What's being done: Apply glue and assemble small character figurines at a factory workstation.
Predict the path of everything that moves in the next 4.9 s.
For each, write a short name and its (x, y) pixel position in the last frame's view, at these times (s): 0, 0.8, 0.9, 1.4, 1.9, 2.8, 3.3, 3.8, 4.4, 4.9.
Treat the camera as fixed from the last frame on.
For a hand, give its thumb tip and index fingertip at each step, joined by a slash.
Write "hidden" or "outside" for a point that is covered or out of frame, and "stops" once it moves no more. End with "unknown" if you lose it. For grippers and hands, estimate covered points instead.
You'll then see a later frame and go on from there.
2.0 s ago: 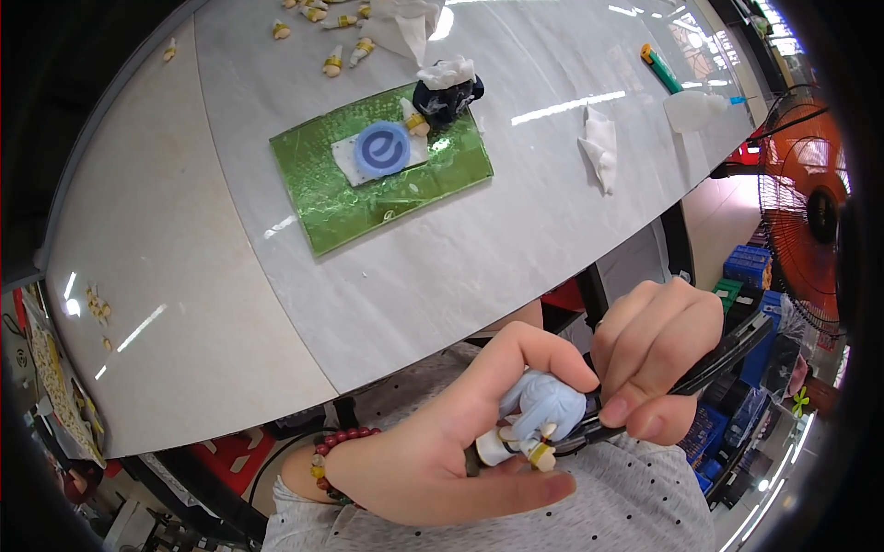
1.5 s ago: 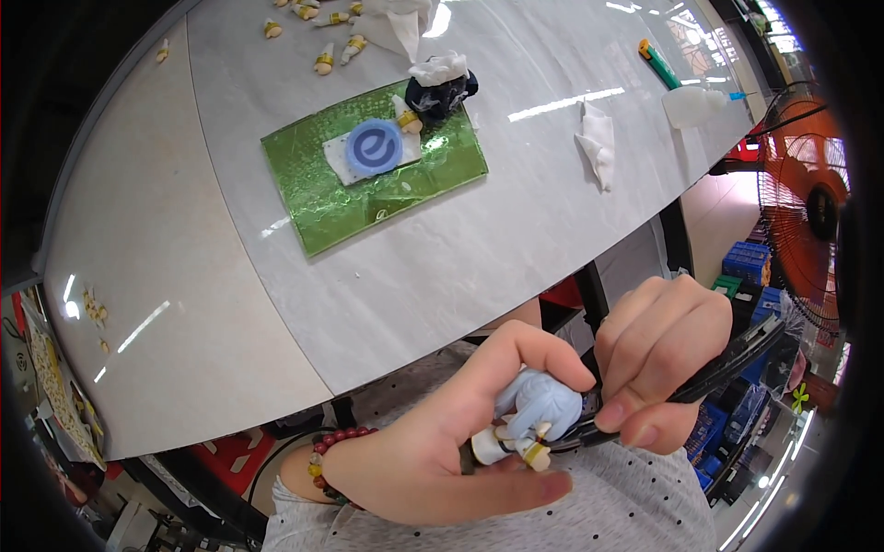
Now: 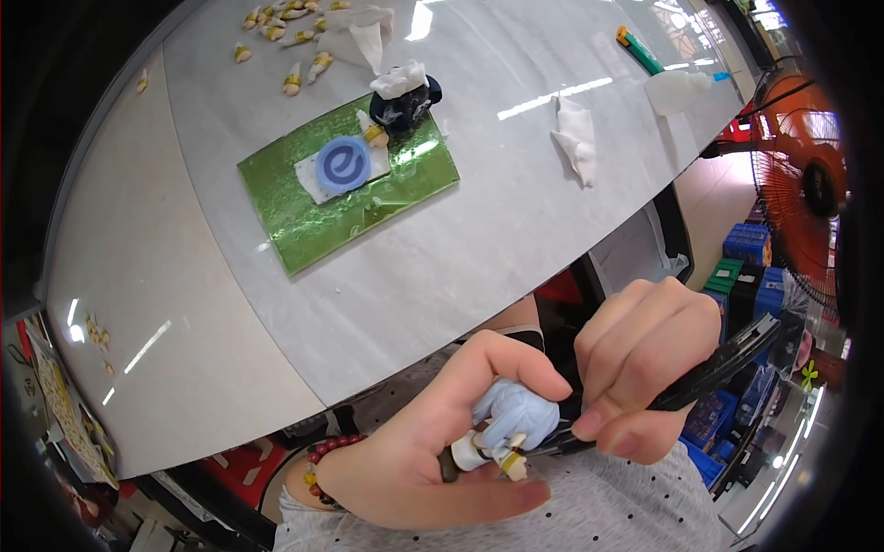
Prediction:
blue-haired elf figurine: (507, 428) (502, 424) (505, 425) (475, 405) (498, 430) (626, 188) (577, 158) (584, 163) stops
black utility knife: (670, 395) (663, 397) (663, 414) (628, 424) (636, 109) (589, 103) stops
left hand: (540, 491)/(556, 386) (529, 491)/(551, 377) (519, 507)/(536, 371) (483, 503)/(462, 308) (505, 493)/(496, 341) (584, 384)/(577, 273) (561, 371)/(579, 311) (709, 528)/(725, 522) (565, 398)/(586, 370) unknown
right hand: (586, 441)/(602, 420) (591, 445)/(596, 425) (618, 448)/(615, 428) (677, 442)/(633, 409) (659, 108)/(639, 54) (623, 202)/(624, 195) (577, 167)/(579, 162) (632, 231)/(636, 222) (656, 327)/(654, 323) (630, 285)/(640, 283)

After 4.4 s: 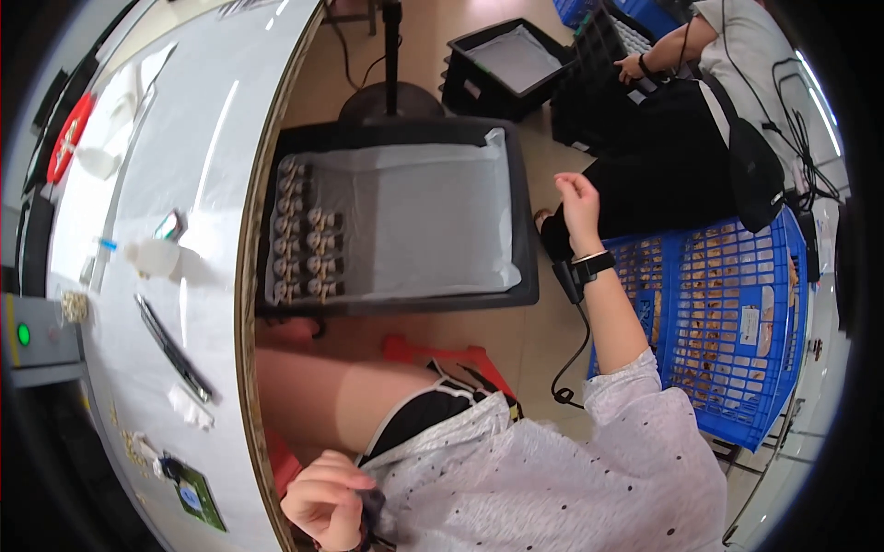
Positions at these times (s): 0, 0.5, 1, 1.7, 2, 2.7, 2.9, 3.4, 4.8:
glue bottle with blue needle tip: (153, 257) (153, 257) (153, 257) (153, 257) (153, 257) (153, 257) (153, 257) (153, 257) (179, 313)
stack of empty black lined trays: (507, 66) (507, 66) (500, 63) (508, 85) (535, 122) (572, 245) stops
black lined tray of finished figurines: (396, 218) (396, 218) (396, 218) (396, 218) (396, 218) (396, 218) (394, 220) (399, 217) (386, 254)
right hand: (562, 183)/(557, 181) (523, 167)/(528, 152) (505, 110)/(513, 88) (552, 138)/(551, 137) (590, 201)/(587, 198) (562, 318)/(563, 299) (517, 262)/(524, 234) (515, 258)/(515, 231) (165, 335)/(173, 304)

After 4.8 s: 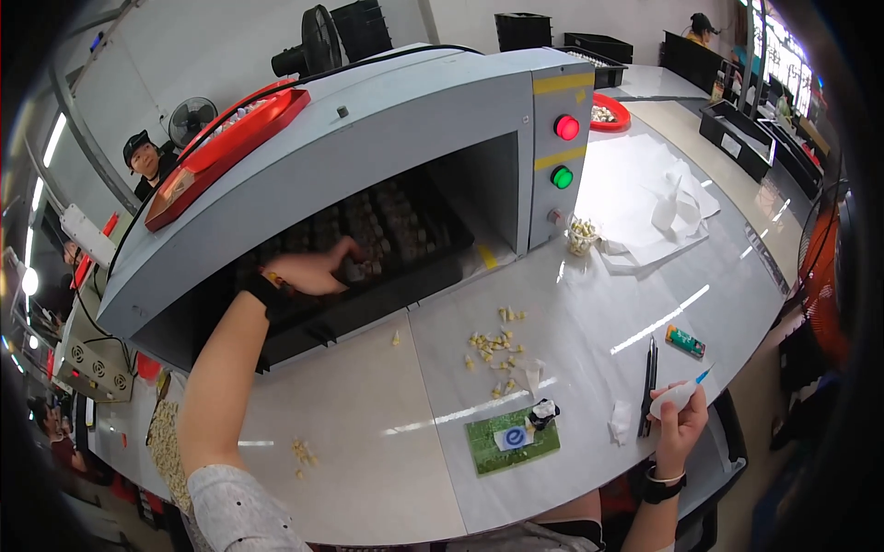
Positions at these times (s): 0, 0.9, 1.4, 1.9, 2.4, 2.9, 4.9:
blue-haired elf figurine: hidden (314, 276) (524, 549) outside outside (532, 544) (615, 436)
glue bottle with blue needle tip: (674, 399) (683, 419) (609, 502) (656, 474) (646, 481) (586, 518) (657, 443)
left hand: (346, 295)/(353, 260) (299, 307)/(295, 288) outside/(553, 517) outside/(580, 549) outside (541, 549)/(531, 543) (423, 465)/(435, 417)
right hand: (666, 398)/(673, 389) (676, 422)/(677, 410) (631, 508)/(592, 502) (678, 473)/(652, 462) (665, 484)/(641, 472) (604, 511)/(564, 528) (678, 436)/(645, 436)

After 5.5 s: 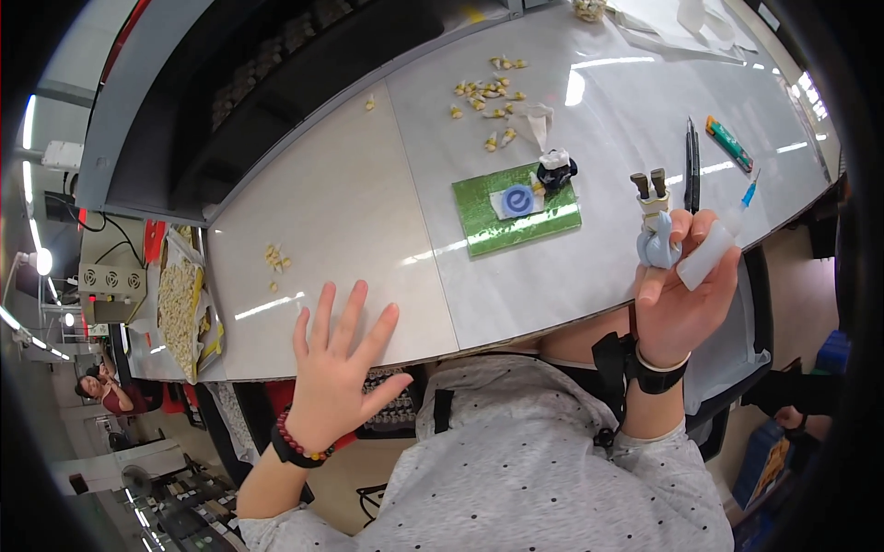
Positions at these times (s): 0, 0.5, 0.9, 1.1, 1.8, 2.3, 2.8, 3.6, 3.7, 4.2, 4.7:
blue-haired elf figurine: (655, 224) (654, 222) (647, 220) (652, 224) (644, 235) (638, 244) (585, 382) (531, 310) (528, 310) (522, 320) (532, 310)
glue bottle with blue needle tip: (709, 251) (708, 250) (700, 248) (707, 252) (646, 212) (692, 259) (667, 352) (680, 283) (680, 289) (685, 312) (652, 338)
left hand: (396, 375)/(392, 314) (393, 367)/(393, 352) (394, 371)/(396, 369) (419, 397)/(424, 396) (501, 317)/(516, 303) (440, 385)/(436, 349) (582, 392)/(597, 346) (504, 343)/(549, 264) (518, 352)/(535, 262) (551, 374)/(529, 273) (557, 364)/(532, 261)
right hand: (738, 247)/(699, 230) (736, 245)/(698, 227) (732, 243)/(692, 225) (736, 252)/(692, 220) (672, 230)/(633, 188) (717, 261)/(666, 244) (687, 372)/(635, 362) (726, 287)/(668, 252) (727, 295)/(671, 248) (720, 372)/(688, 281) (677, 414)/(636, 320)

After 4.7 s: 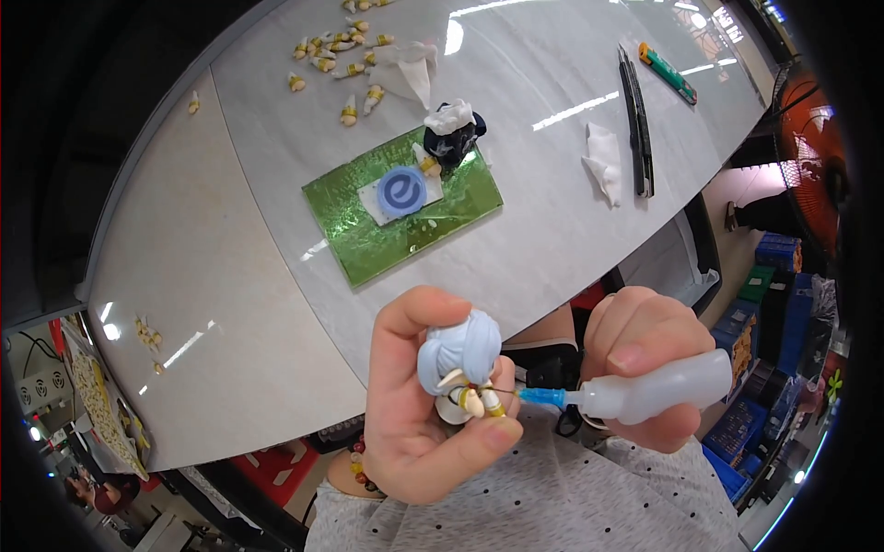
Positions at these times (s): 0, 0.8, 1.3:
blue-haired elf figurine: (461, 366) (423, 376) (447, 400)
glue bottle with blue needle tip: (652, 388) (708, 118) (702, 105)
left hand: (515, 428)/(443, 290) (424, 452)/(430, 310) (489, 474)/(442, 330)
right hand: (686, 462)/(617, 349) (707, 115)/(715, 103) (637, 120)/(637, 83)

